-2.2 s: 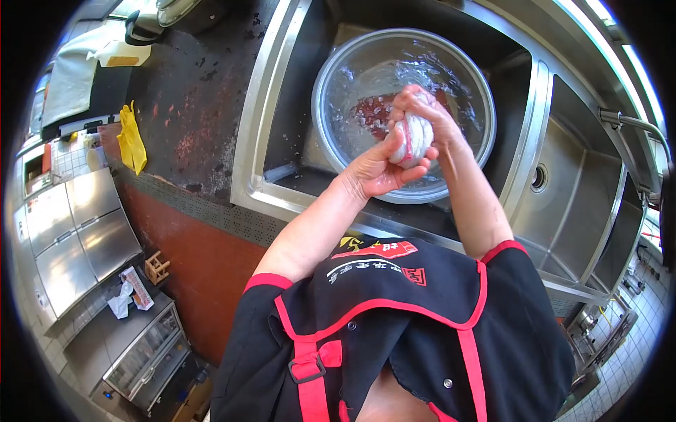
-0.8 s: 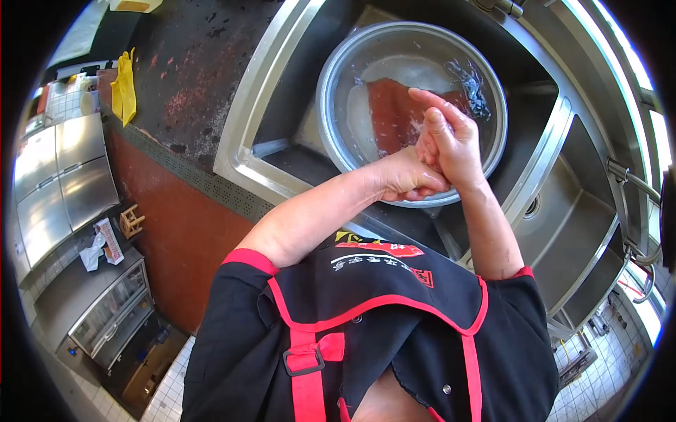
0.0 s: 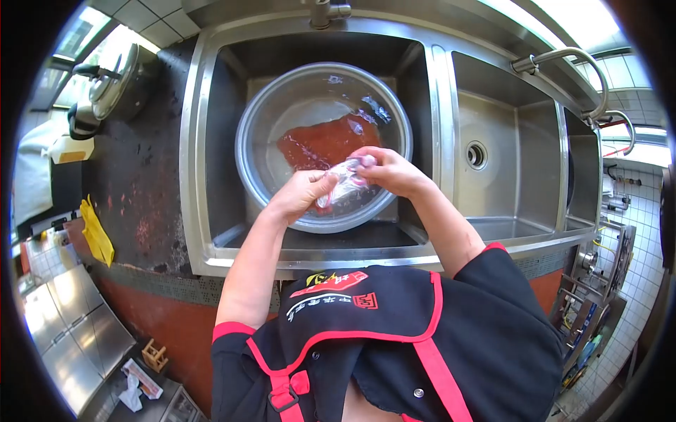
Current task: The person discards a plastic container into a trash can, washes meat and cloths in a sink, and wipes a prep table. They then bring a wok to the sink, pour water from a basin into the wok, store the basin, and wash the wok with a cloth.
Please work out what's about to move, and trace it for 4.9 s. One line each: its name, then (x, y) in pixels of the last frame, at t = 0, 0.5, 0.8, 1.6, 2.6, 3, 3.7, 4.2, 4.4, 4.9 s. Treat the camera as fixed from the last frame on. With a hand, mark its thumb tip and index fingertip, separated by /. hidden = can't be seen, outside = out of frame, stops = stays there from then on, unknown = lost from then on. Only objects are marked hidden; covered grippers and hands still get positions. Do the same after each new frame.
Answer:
white cloth with red trim: (343, 179) (355, 100) (436, 33) (428, 48) stops
orange fluffy cloth: (328, 141) (328, 141) (328, 141) (318, 147) (311, 151) (301, 141) (313, 149) (297, 142) (298, 136) (308, 141)
left hand: (336, 182)/(335, 183) (335, 102)/(338, 88) (296, 122)/(302, 120) (304, 140)/(327, 149) (288, 140)/(305, 147) (302, 138)/(315, 135) (303, 155)/(299, 163) (283, 133)/(308, 127) (298, 130)/(306, 123) (305, 166)/(277, 152)
right hand: (356, 166)/(350, 163) (385, 92)/(376, 92) (441, 21)/(434, 20) (339, 159)/(330, 149) (325, 144)/(326, 142) (300, 154)/(306, 151) (341, 143)/(348, 131) (289, 169)/(287, 156) (294, 148)/(304, 146) (323, 148)/(326, 123)

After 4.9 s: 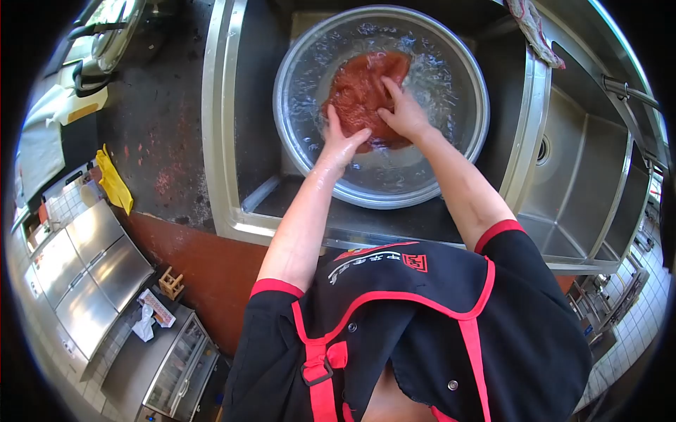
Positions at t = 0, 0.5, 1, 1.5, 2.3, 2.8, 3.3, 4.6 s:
orange fluffy cloth: (368, 97) (363, 111) (384, 88) (379, 102) (381, 100) (413, 146) (391, 156) (415, 163)
left hand: (361, 130)/(327, 105) (352, 110)/(370, 101) (332, 100)/(322, 102) (369, 91)/(382, 85) (368, 108)/(386, 120) (376, 131)/(423, 124) (424, 184)/(420, 151) (454, 216)/(450, 185)
right hand: (385, 110)/(392, 79) (346, 138)/(357, 133) (397, 111)/(410, 95) (355, 143)/(367, 139) (392, 139)/(393, 131) (446, 100)/(415, 89) (365, 124)/(368, 101) (387, 98)/(370, 95)

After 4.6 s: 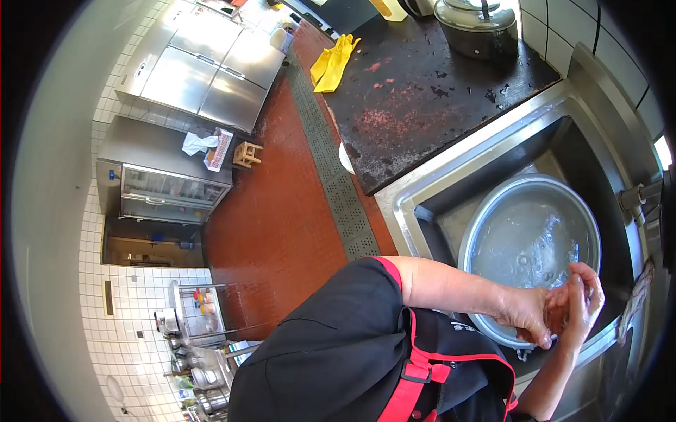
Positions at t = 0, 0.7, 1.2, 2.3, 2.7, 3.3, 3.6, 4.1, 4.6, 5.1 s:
white cloth with red trim: (636, 299) (636, 299) (636, 299) outside outside outside outside outside outside outside
orange fluffy cloth: (557, 309) (534, 334) (519, 348) outside outside outside outside outside outside outside
left hand: (544, 346)/(555, 332) (526, 290)/(537, 262) (484, 304)/(496, 282) (488, 341)/(492, 350) (444, 407)/(458, 411) outside outside outside outside outside
right hand: (576, 275)/(573, 267) (544, 256)/(544, 252) (514, 304)/(516, 291) outside outside outside outside outside outside outside

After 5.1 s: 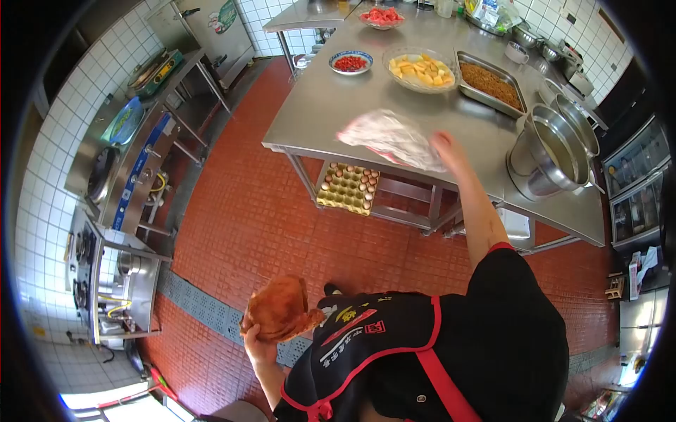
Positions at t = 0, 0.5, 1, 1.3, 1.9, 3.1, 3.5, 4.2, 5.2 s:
white cloth with red trim: (393, 140) (377, 138) (377, 138) (377, 138) (377, 138) (377, 138) (377, 138) (367, 129) (351, 125)
orange fluffy cloth: (281, 309) (276, 92) (297, 70) (262, 98) (203, 82) (203, 82) (203, 82) (295, 74) (305, 64)
left hand: (258, 329)/(252, 306) (316, 176)/(332, 150) (231, 125)/(243, 120) (189, 166)/(195, 163) (189, 249)/(189, 248) (157, 245)/(159, 246) (151, 184)/(153, 184) (192, 173)/(196, 175) (231, 115)/(247, 118)
right hand: (431, 139)/(434, 133) (333, 143)/(318, 144) (337, 96)/(337, 94) (308, 100)/(316, 100) (217, 119)/(221, 115) (206, 136)/(214, 134) (238, 120)/(245, 120) (335, 116)/(355, 117) (366, 97)/(384, 99)

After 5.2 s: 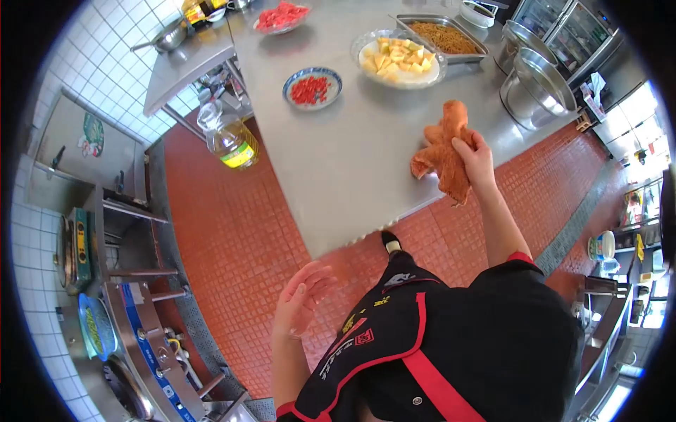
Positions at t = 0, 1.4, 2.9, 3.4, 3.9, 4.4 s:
white cloth with red trim: (433, 175) (414, 88) (330, 299) (326, 386) outside outside
orange fluffy cloth: (446, 153) (412, 28) (304, 343) outside outside outside
left hand: (306, 278)/(319, 258) (357, 36)/(366, 46) (372, 403)/(361, 382) outside outside outside
right hand: (455, 141)/(459, 131) (407, 72)/(406, 58) (286, 284)/(287, 295) outside outside outside

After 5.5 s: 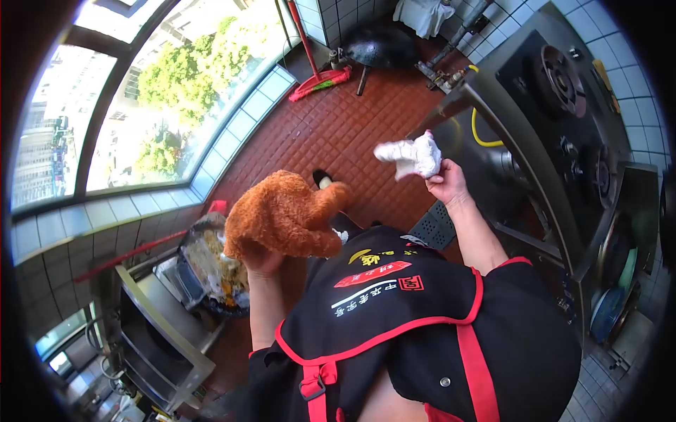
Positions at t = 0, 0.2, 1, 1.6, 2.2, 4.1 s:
white cloth with red trim: (413, 155) (389, 106) (428, 35) (403, 81) (403, 68) (431, 9)
orange fluffy cloth: (285, 216) (268, 132) (356, 17) (360, 38) (359, 42) (349, 6)
black wok: (380, 47) (380, 47) (380, 47) (380, 47) (381, 50) (395, 7)
left hand: (230, 232)/(259, 198) (236, 134)/(266, 117) (350, 8)/(359, 21) (357, 29)/(361, 44) (355, 36)/(362, 47) (352, 2)/(368, 7)
right hand: (438, 163)/(429, 156) (411, 116)/(405, 111) (436, 35)/(426, 33) (413, 78)/(407, 82) (406, 65)/(401, 67) (432, 9)/(425, 7)

